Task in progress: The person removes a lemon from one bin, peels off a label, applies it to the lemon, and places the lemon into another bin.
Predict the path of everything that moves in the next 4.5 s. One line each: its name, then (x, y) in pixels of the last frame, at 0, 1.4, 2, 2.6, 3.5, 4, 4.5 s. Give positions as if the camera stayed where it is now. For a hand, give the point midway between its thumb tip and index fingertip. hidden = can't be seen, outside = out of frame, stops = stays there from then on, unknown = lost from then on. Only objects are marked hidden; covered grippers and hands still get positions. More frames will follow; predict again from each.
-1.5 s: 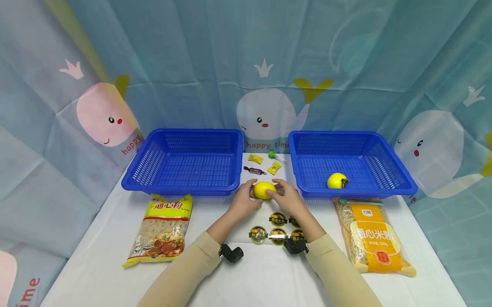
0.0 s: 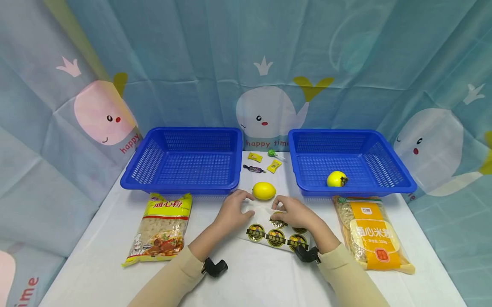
yellow lemon: (264, 191) (264, 191) (263, 191) (264, 192) (265, 202) stops
round black and yellow sticker: (256, 233) (250, 213) (249, 211) (250, 206) (252, 203) (257, 203) (265, 202)
right hand: (268, 215) (267, 211) (257, 190) (257, 186) (259, 196) (260, 196) (263, 190)

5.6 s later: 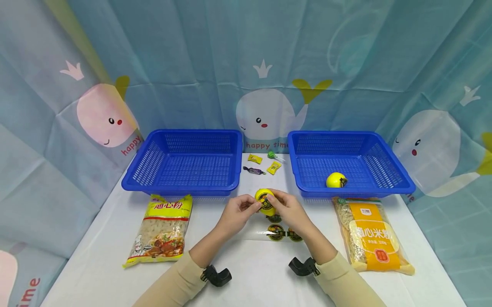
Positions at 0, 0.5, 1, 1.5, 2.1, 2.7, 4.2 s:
yellow lemon: (265, 201) (266, 201) (267, 200) (268, 201) (270, 199) (271, 200) (290, 191)
round black and yellow sticker: (266, 202) (268, 200) (269, 199) (272, 199) (272, 198) (271, 201) (293, 189)
left hand: (255, 208) (256, 207) (253, 203) (251, 203) (253, 203) (259, 209) (287, 193)
right hand: (261, 195) (260, 196) (260, 194) (258, 197) (260, 194) (268, 188) (382, 163)

